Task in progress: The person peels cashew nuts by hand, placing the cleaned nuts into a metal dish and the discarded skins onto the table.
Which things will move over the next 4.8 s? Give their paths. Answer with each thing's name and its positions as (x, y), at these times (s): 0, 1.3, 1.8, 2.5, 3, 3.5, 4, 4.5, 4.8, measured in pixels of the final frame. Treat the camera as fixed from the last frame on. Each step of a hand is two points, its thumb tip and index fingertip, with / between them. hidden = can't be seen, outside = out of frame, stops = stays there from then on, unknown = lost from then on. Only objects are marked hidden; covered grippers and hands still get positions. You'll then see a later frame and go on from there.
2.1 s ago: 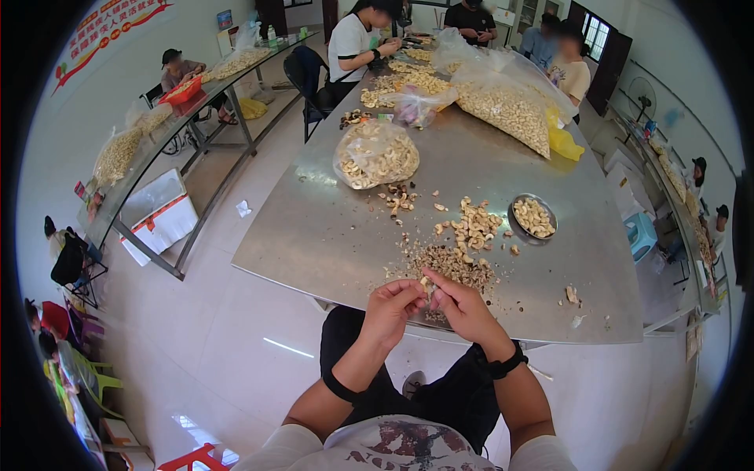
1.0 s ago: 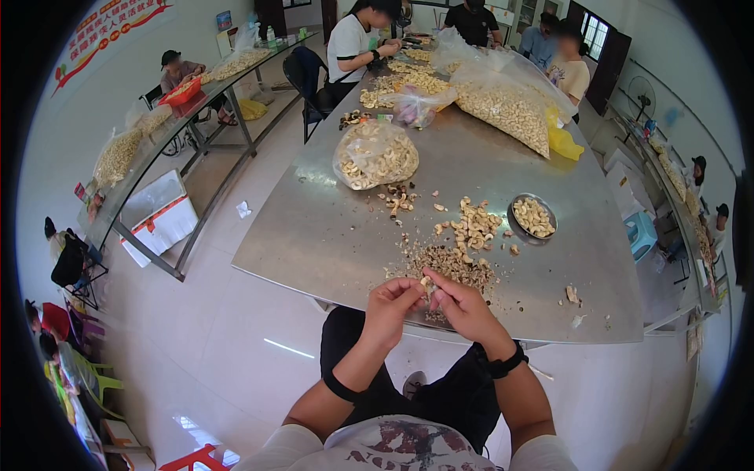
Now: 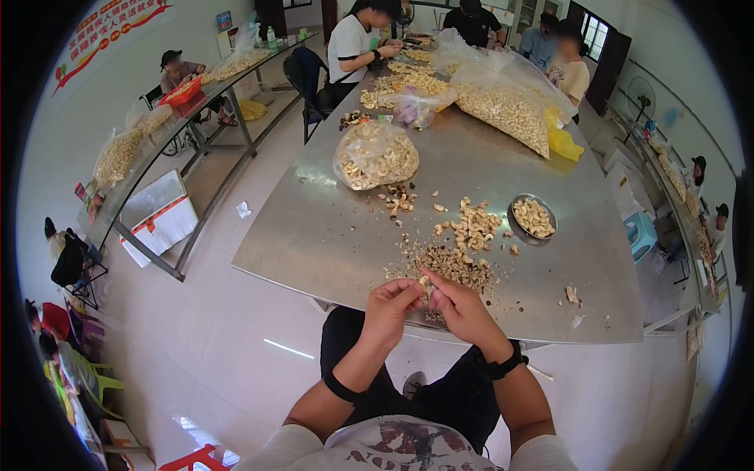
pale cashew nut: (424, 281) (425, 284) (431, 289) (419, 291) (429, 303) (425, 297) stops
small peeling knife: (430, 292) (432, 296) (455, 288) (450, 296) (451, 296) (453, 293) (441, 288) (435, 296) (433, 294)
left hand: (416, 286)/(420, 286) (417, 292)/(420, 281) (422, 294)/(430, 286) (416, 290)/(426, 279) (421, 299)/(426, 295) stops
right hand: (438, 298)/(425, 269) (438, 304)/(430, 272) (439, 293)/(442, 283) (445, 305)/(439, 283) (435, 302)/(432, 286) (434, 298)/(431, 292) (443, 295)/(438, 277) (434, 310)/(435, 273) (434, 309)/(434, 272)

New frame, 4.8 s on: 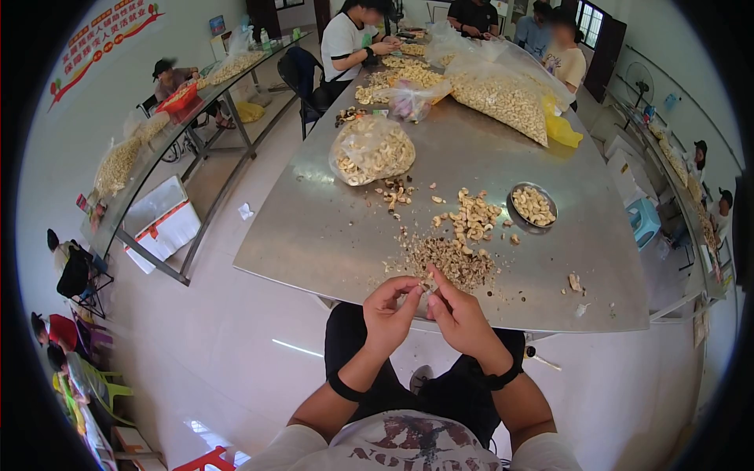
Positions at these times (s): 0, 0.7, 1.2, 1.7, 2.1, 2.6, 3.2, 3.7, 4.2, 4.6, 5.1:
right hand: (432, 301)/(431, 263) (432, 301)/(432, 263) (434, 300)/(431, 264) (433, 301)/(430, 265) (433, 302)/(430, 265) (432, 299)/(430, 264) (429, 296)/(426, 262) (428, 300)/(422, 266) (429, 299)/(420, 275) (431, 301)/(425, 266) (431, 303)/(423, 266)

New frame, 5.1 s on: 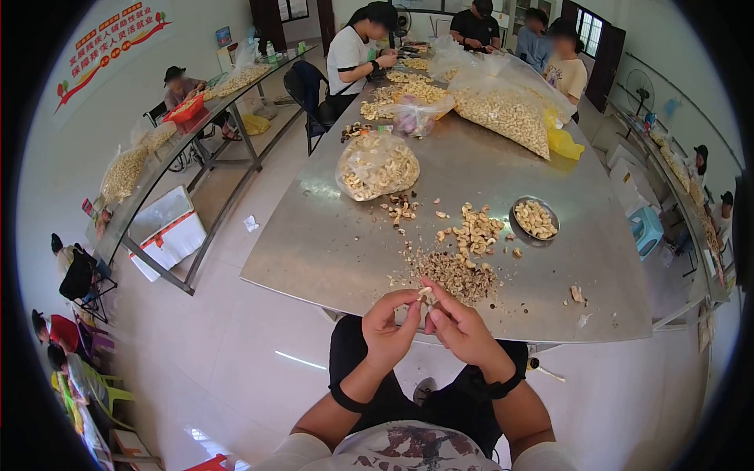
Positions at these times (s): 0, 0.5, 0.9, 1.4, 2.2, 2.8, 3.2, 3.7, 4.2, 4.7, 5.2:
left hand: (416, 306)/(413, 296) (418, 307)/(414, 295) (418, 306)/(417, 297) (417, 300)/(420, 291) (418, 302)/(421, 294) (418, 301)/(422, 294) (418, 301)/(422, 296) (422, 303)/(425, 295) (427, 300)/(430, 293) stops
right hand: (435, 315)/(427, 280) (435, 315)/(427, 280) (439, 317)/(429, 284) (440, 318)/(431, 283) (444, 320)/(430, 285) (444, 318)/(430, 284) (447, 319)/(431, 283) (449, 320)/(433, 281) (450, 318)/(435, 281) (449, 313)/(437, 279) (449, 309)/(435, 278)

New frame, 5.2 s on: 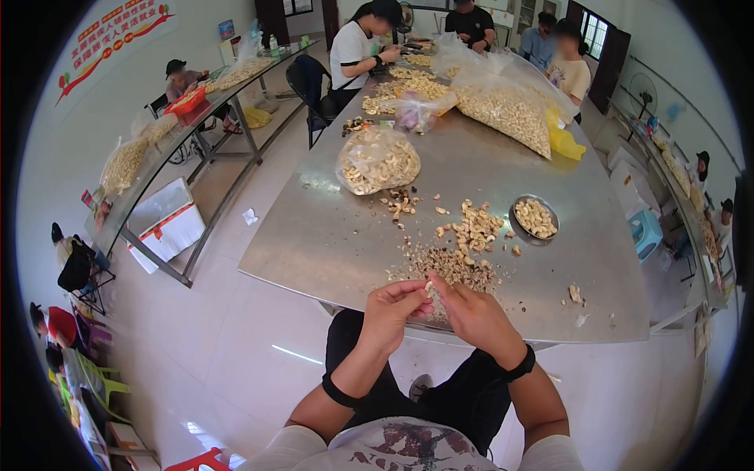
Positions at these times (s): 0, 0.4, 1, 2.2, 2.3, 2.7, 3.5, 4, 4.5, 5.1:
small peeling knife: (436, 296) (434, 294) (433, 293) (461, 265) (455, 269) (470, 274) (494, 230) (478, 227) (493, 251) (470, 295)
pale cashew nut: hidden hidden hidden hidden hidden hidden hidden hidden (466, 254) (439, 289)
left hand: (422, 291)/(426, 283) (422, 291)/(426, 282) (421, 290)/(425, 282) (419, 290)/(424, 282) (419, 290)/(425, 282) (418, 289)/(424, 278) (397, 280)/(396, 255) (397, 282)/(397, 258) (433, 288)/(429, 260) (432, 294)/(438, 281)
right hand: (447, 305)/(433, 273) (448, 304)/(433, 271) (446, 303)/(431, 271) (466, 276)/(460, 252) (458, 276)/(452, 254) (461, 276)/(474, 281) (494, 233)/(499, 235) (479, 237)/(484, 236) (473, 259)/(473, 255) (443, 300)/(447, 287)

